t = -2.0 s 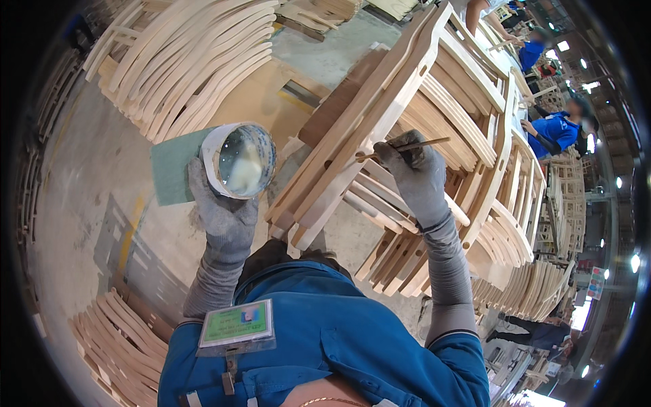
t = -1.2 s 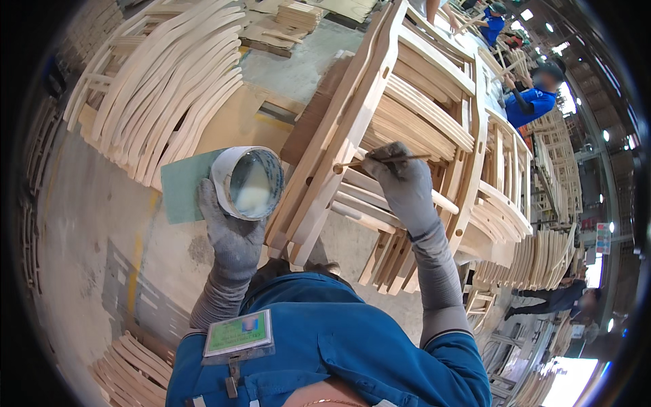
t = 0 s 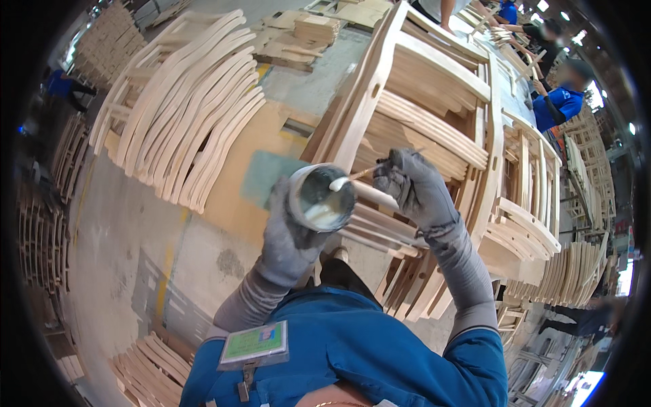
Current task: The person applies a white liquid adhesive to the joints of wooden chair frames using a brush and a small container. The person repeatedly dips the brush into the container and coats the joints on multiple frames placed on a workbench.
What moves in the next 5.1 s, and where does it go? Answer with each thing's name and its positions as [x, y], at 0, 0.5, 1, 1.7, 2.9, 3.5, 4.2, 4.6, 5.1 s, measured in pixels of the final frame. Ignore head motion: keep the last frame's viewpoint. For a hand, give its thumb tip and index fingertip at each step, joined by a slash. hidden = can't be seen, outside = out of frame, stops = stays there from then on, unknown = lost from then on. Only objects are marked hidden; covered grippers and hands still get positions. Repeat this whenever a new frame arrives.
white glue container with green base sheet: [320, 197] [285, 187] [286, 185] [296, 174] [352, 182] [308, 170] [293, 171] [280, 189] [302, 219]
thin wooden glue brush: [378, 166] [417, 65] [414, 65] [415, 103] [433, 183] [522, 149] [510, 146] [500, 183] [508, 281]
left hand: [281, 183]/[317, 172] [244, 182]/[274, 165] [242, 182]/[272, 164] [254, 166]/[285, 150] [327, 172]/[343, 157] [270, 158]/[301, 148] [271, 175]/[275, 153] [236, 182]/[263, 164] [261, 210]/[297, 188]
right hand: [404, 157]/[391, 155] [406, 58]/[411, 67] [393, 66]/[399, 72] [401, 104]/[398, 99] [464, 176]/[451, 174] [514, 143]/[518, 150] [502, 145]/[510, 145] [500, 189]/[498, 185] [506, 272]/[510, 266]

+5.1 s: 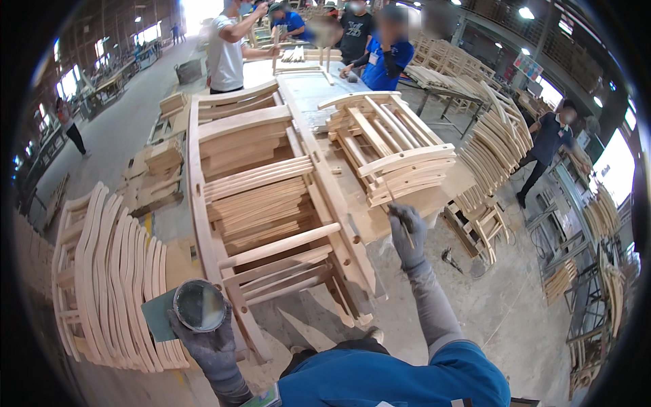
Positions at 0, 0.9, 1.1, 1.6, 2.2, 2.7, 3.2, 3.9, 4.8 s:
white glue container with green base sheet: [199, 306] [442, 228] [447, 212] [421, 155] [414, 134] [402, 131] [381, 142] [374, 153] [403, 133]
thin wooden glue brush: [401, 219] [515, 268] [516, 264] [508, 200] [446, 135] [438, 136] [421, 127] [401, 139] [434, 127]
left hand: [172, 316]/[184, 290] [424, 226]/[436, 215] [432, 207]/[442, 198] [407, 153]/[412, 145] [403, 128]/[403, 127] [390, 132]/[388, 126] [375, 145]/[368, 137] [368, 155]/[361, 148] [395, 132]/[389, 129]
right hand: [392, 215]/[390, 208] [512, 266]/[512, 261] [515, 263]/[515, 258] [506, 201]/[505, 195] [439, 138]/[440, 133] [441, 141]/[440, 135] [419, 132]/[415, 130] [401, 143]/[403, 141] [431, 133]/[430, 126]

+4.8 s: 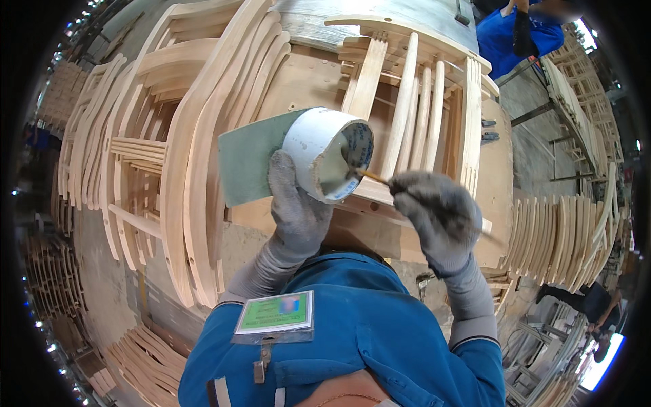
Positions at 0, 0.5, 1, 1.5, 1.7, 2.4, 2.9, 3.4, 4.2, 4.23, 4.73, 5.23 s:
white glue container with green base sheet: [327, 155] [347, 124] [310, 91] [297, 88] [297, 88] [318, 82] [370, 105] [361, 106] [346, 88] [345, 86] [327, 88] [331, 82]
thin wooden glue brush: [422, 200] [435, 199] [434, 2] outside outside [435, 29] [483, 123] [447, 190] [514, 58] [515, 58] [504, 53] [490, 39]
left hand: [273, 154]/[309, 126] [296, 121]/[331, 100] [268, 92]/[294, 77] [261, 89]/[279, 78] [264, 91]/[277, 83] [275, 81]/[303, 67] [319, 89]/[357, 78] [306, 100]/[344, 80] [314, 80]/[329, 70] [315, 80]/[327, 69] [300, 79]/[309, 70] [296, 74]/[314, 66]
right hand: [397, 206]/[412, 191] [433, 210]/[439, 196] outside outside outside [426, 25]/[423, 23] [453, 122]/[466, 110] [445, 213]/[459, 200] [522, 59]/[518, 59] [520, 55]/[518, 56] [500, 43]/[502, 48] [481, 35]/[488, 41]

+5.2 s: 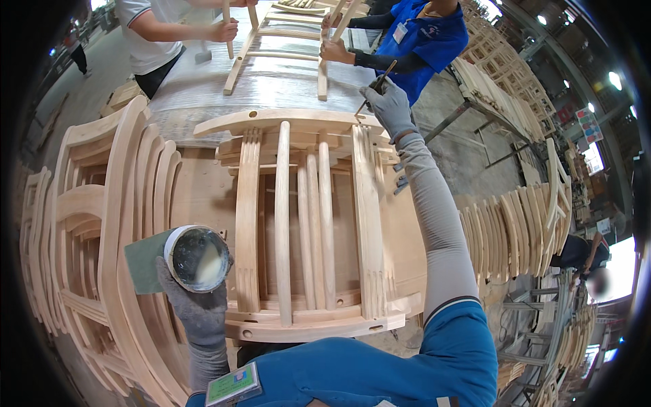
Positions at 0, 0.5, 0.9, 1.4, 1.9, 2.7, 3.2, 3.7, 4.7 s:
white glue container with green base sheet: [195, 258] [191, 261] [193, 260] [247, 286] [258, 329] [272, 329] [262, 329] [251, 332] [329, 337]
thin wooden glue brush: [376, 88] [383, 86] [396, 109] [359, 296] [341, 395] [438, 335] [420, 329] [409, 334] [443, 344]
left hand: [162, 271]/[176, 243] [157, 270]/[172, 243] [178, 271]/[168, 243] [198, 287]/[232, 257] [203, 346]/[233, 300] [226, 333]/[251, 308] [216, 333]/[242, 312] [205, 337]/[228, 313] [295, 334]/[316, 314]
right hand: [364, 88]/[374, 90] [370, 85]/[380, 88] [393, 98]/[393, 102] [362, 294]/[370, 280] [345, 406]/outside [434, 333]/[436, 327] [410, 327]/[413, 325] [388, 335]/[395, 334] [434, 342]/[440, 337]

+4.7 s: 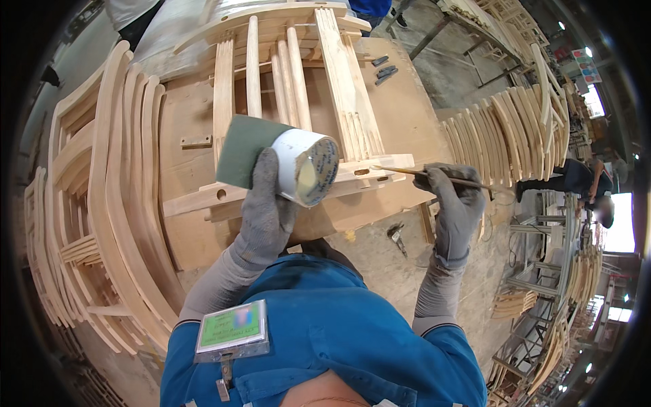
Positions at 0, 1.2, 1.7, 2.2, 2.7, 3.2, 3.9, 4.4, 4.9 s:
white glue container with green base sheet: [303, 167] [137, 243] [133, 237] [158, 239] [207, 249] [230, 258] [201, 284] [210, 295] [209, 294]
thin wooden glue brush: [444, 178] [414, 201] [370, 212] [398, 194] [401, 185] [398, 185] [405, 184] [402, 186] [399, 183]
left hand: [260, 155]/[287, 143] [118, 255]/[124, 227] [133, 247]/[120, 218] [156, 252]/[140, 218] [225, 250]/[190, 230] [225, 274]/[211, 235] [220, 289]/[179, 261] [199, 315]/[184, 278] [179, 323]/[183, 280]
right hand: [431, 174]/[437, 169] [402, 199]/[408, 192] [353, 214]/[369, 202] [371, 201]/[396, 185] [374, 196]/[397, 177] [374, 196]/[396, 177] [376, 196]/[403, 175] [371, 199]/[398, 177] [369, 199]/[396, 175]

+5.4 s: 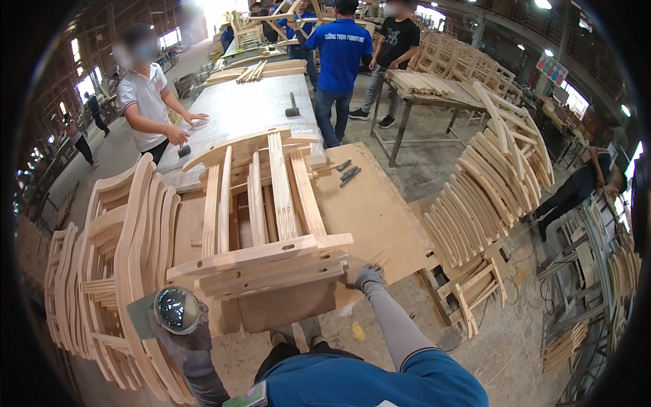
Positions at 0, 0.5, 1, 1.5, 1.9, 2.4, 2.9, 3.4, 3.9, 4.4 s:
white glue container with green base sheet: [176, 310] [175, 308] [176, 308] [181, 312] [184, 319] [174, 326] [153, 348] [109, 376] [107, 382] [104, 374]
thin wooden glue brush: [373, 269] [375, 268] [376, 268] [374, 270] [367, 273] [373, 269] [404, 258] [238, 295] [111, 388] [116, 392]
left hand: [152, 314]/[165, 292] [152, 314]/[164, 292] [152, 315]/[163, 293] [154, 319]/[166, 298] [159, 324]/[171, 301] [151, 337]/[161, 313] [137, 358]/[141, 338] [115, 380]/[102, 369] [104, 389]/[100, 375] [103, 385]/[102, 371]

